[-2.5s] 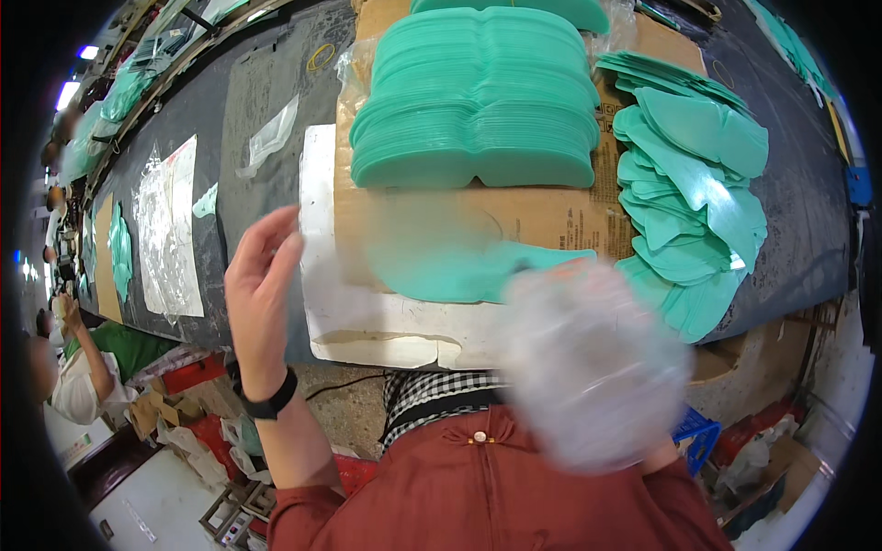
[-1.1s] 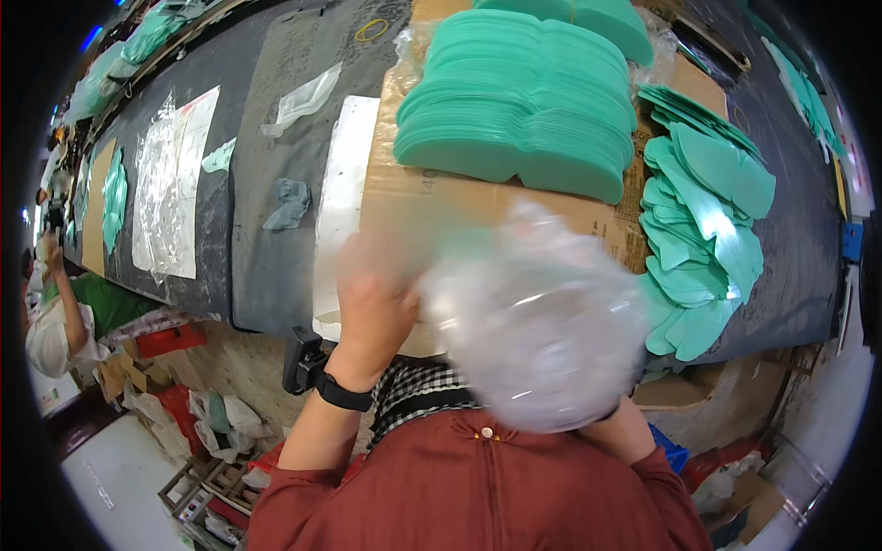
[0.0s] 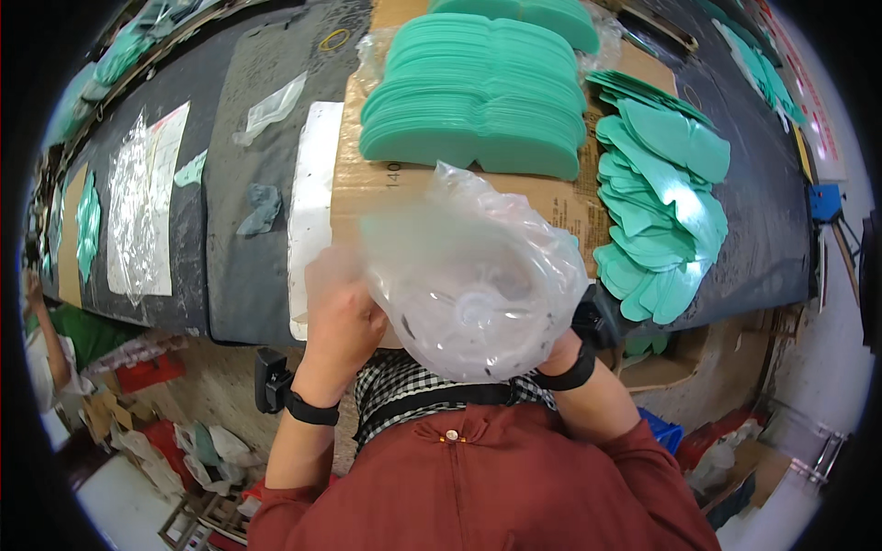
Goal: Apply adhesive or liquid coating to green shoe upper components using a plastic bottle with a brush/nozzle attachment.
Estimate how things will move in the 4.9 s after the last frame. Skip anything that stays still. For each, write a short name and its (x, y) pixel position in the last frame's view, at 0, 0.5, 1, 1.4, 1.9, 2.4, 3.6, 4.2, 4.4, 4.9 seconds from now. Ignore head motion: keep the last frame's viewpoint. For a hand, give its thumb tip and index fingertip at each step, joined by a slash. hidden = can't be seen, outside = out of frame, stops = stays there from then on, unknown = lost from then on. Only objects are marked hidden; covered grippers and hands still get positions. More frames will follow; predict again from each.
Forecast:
plastic applicator bottle wrapped in a clear bag: (471, 275) (604, 330) (378, 219) (653, 249) (697, 279) (502, 257) (535, 326) (286, 301) (322, 221) (653, 290)
green shoe upper piece: hidden hidden hidden (413, 248) (493, 256) (481, 260) (481, 260) (481, 260) (481, 260) hidden
left hand: (384, 297)/(391, 277) (328, 289)/(326, 258) (275, 314)/(265, 289) (303, 249)/(286, 229) (371, 257)/(362, 241) (364, 300)/(363, 273) (306, 311)/(320, 281) (269, 314)/(255, 290) (301, 288)/(300, 272) (363, 272)/(346, 254)
right hand: (496, 284)/(506, 245) (539, 306)/(549, 268) (392, 270)/(378, 216) (621, 261)/(645, 221) (698, 294)/(699, 251) (441, 279)/(453, 229) (489, 306)/(471, 257) (313, 308)/(297, 257) (343, 247)/(349, 188) (640, 286)/(654, 247)

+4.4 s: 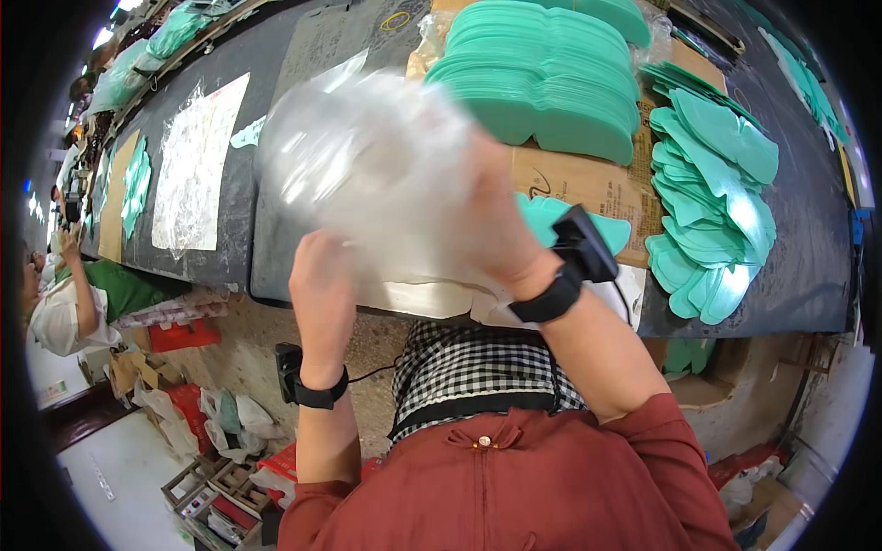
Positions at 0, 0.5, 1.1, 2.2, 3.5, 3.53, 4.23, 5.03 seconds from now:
plastic applicator bottle wrapped in a clear bag: (375, 172) (701, 281) (752, 285) (665, 277) (515, 175) (622, 160) (760, 282) (627, 193)
green shoe upper piece: hidden hidden hidden hidden hidden hidden (506, 211) (511, 233)
left hand: (346, 251)/(347, 236) (411, 240)/(395, 221) (394, 223)/(411, 216) (384, 247)/(399, 224) (360, 148)/(346, 118) (374, 145)/(354, 114) (379, 191)/(386, 177) (343, 241)/(334, 212)
right hand: (393, 200)/(404, 142) (688, 274)/(703, 238) (762, 309)/(759, 237) (601, 273)/(622, 211) (495, 228)/(496, 181) (539, 232)/(539, 194) (795, 314)/(784, 246) (533, 246)/(545, 207)

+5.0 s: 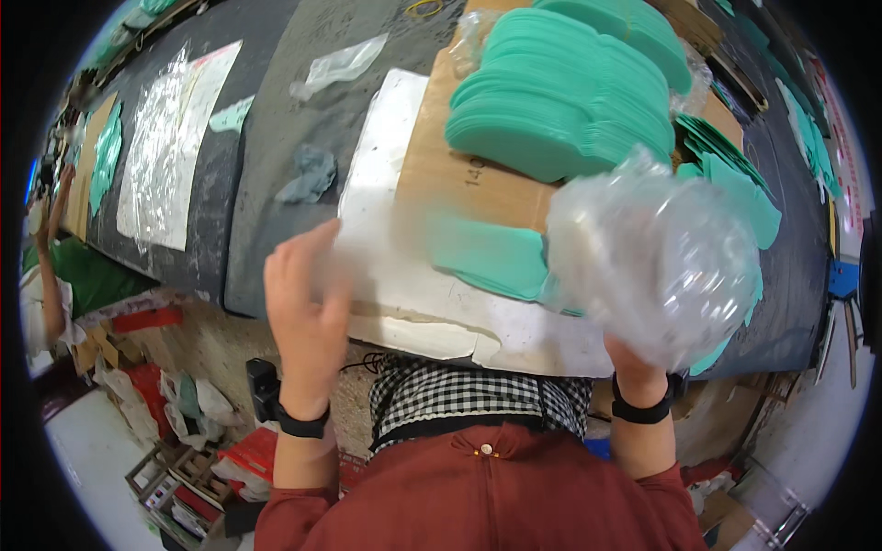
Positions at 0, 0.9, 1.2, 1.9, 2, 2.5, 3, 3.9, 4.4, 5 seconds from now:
plastic applicator bottle wrapped in a clear bag: (653, 259) (724, 322) (668, 336) (653, 244) (703, 278) (466, 391) (747, 334) (651, 312) (684, 310) (702, 321)
green shoe upper piece: hidden hidden hidden hidden hidden hidden (538, 271) (514, 267) stops
left hand: (340, 265)/(331, 230) (435, 293)/(462, 272) (384, 282)/(394, 251) (443, 289)/(439, 259) (444, 282)/(439, 261) (417, 271)/(428, 251) (436, 273)/(446, 258) (372, 284)/(389, 262) (323, 287)/(337, 267) (408, 279)/(439, 268)
right hand: (549, 295)/(568, 257) (669, 315)/(711, 291) (609, 327)/(647, 277) (592, 286)/(610, 259) (647, 297)/(668, 268) (483, 363)/(515, 300) (756, 349)/(754, 306) (543, 308)/(569, 263) (587, 318)/(611, 276) (645, 328)/(681, 299)

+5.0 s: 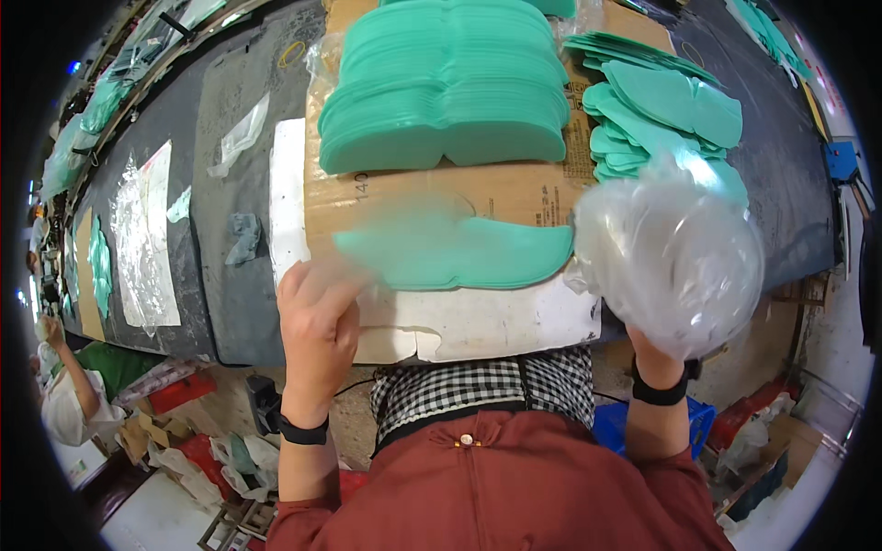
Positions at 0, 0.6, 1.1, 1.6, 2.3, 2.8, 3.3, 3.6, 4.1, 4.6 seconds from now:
plastic applicator bottle wrapped in a clear bag: (668, 258) (246, 291) (681, 288) (641, 279) (555, 262) (390, 277) (543, 244) (666, 264) (499, 368) (382, 152)
green shoe upper piece: hidden hidden (445, 143) (420, 146) (427, 254) (443, 251) (459, 248) (459, 248) (459, 248) hidden
left hand: (344, 298)/(366, 280) (280, 321)/(271, 297) (350, 186)/(312, 138) (341, 177)/(331, 153) (367, 267)/(365, 248) (296, 303)/(283, 268) (340, 300)/(340, 267) (352, 291)/(361, 260) (325, 281)/(305, 226) (260, 294)/(244, 265)
right hand: (602, 282)/(634, 239) (294, 306)/(280, 232) (613, 292)/(650, 246) unknown

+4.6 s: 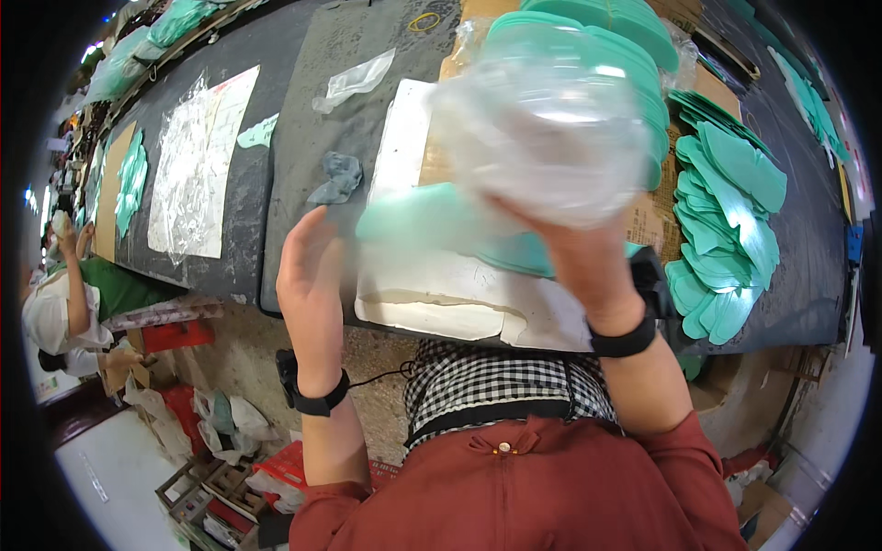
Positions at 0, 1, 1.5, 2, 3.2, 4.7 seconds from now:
plastic applicator bottle wrapped in a clear bag: (540, 135) (714, 229) (607, 184) (594, 186) (666, 168) (774, 222)
green shoe upper piece: (441, 214) (542, 236) (479, 234) (466, 232) hidden hidden
left hand: (337, 242)/(325, 208) (447, 231)/(441, 200) (397, 257)/(401, 235) (395, 226)/(421, 217) (421, 239)/(422, 200) (439, 228)/(458, 223)
right hand: (495, 223)/(518, 170) (669, 262)/(684, 211) (561, 247)/(556, 209) (516, 269)/(544, 202) (617, 202)/(653, 159) (759, 225)/(772, 189)

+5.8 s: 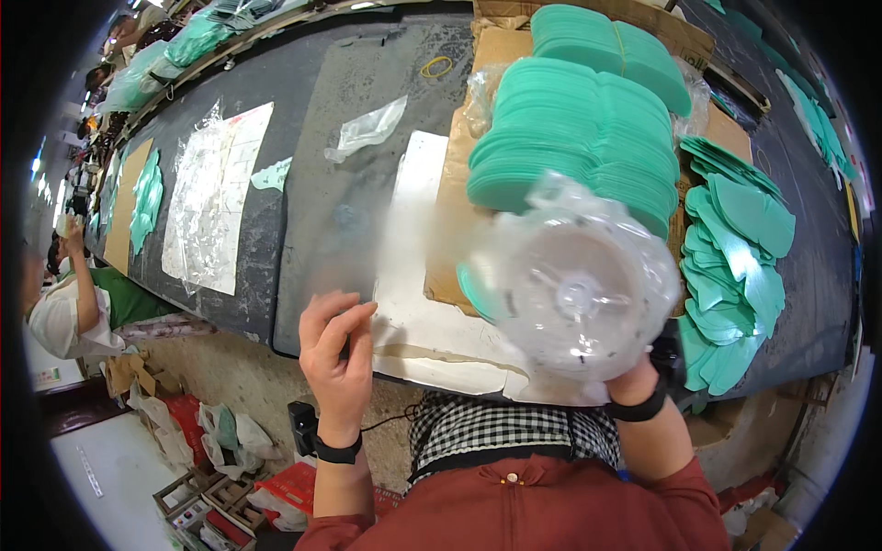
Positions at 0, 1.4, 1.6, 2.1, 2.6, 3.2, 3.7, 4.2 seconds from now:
plastic applicator bottle wrapped in a clear bag: (576, 282) (738, 308) (695, 360) (410, 304) (672, 318) (761, 347) (716, 320) (642, 313)
green shoe upper piece: hidden (577, 209) (577, 209) (577, 209) (577, 209) (516, 241) (528, 292) (528, 292)
left hand: (362, 329)/(368, 311) (470, 330)/(494, 313) (463, 333)/(490, 318) (334, 320)/(315, 282) (496, 203)/(455, 146) (421, 246)/(423, 216) (484, 301)/(484, 281) (452, 328)/(441, 308)
right hand: (545, 323)/(568, 241) (681, 324)/(696, 301) (640, 349)/(671, 317) (433, 330)/(459, 250) (637, 331)/(659, 291) (769, 360)/(767, 322) (654, 342)/(698, 293) (553, 333)/(580, 293)

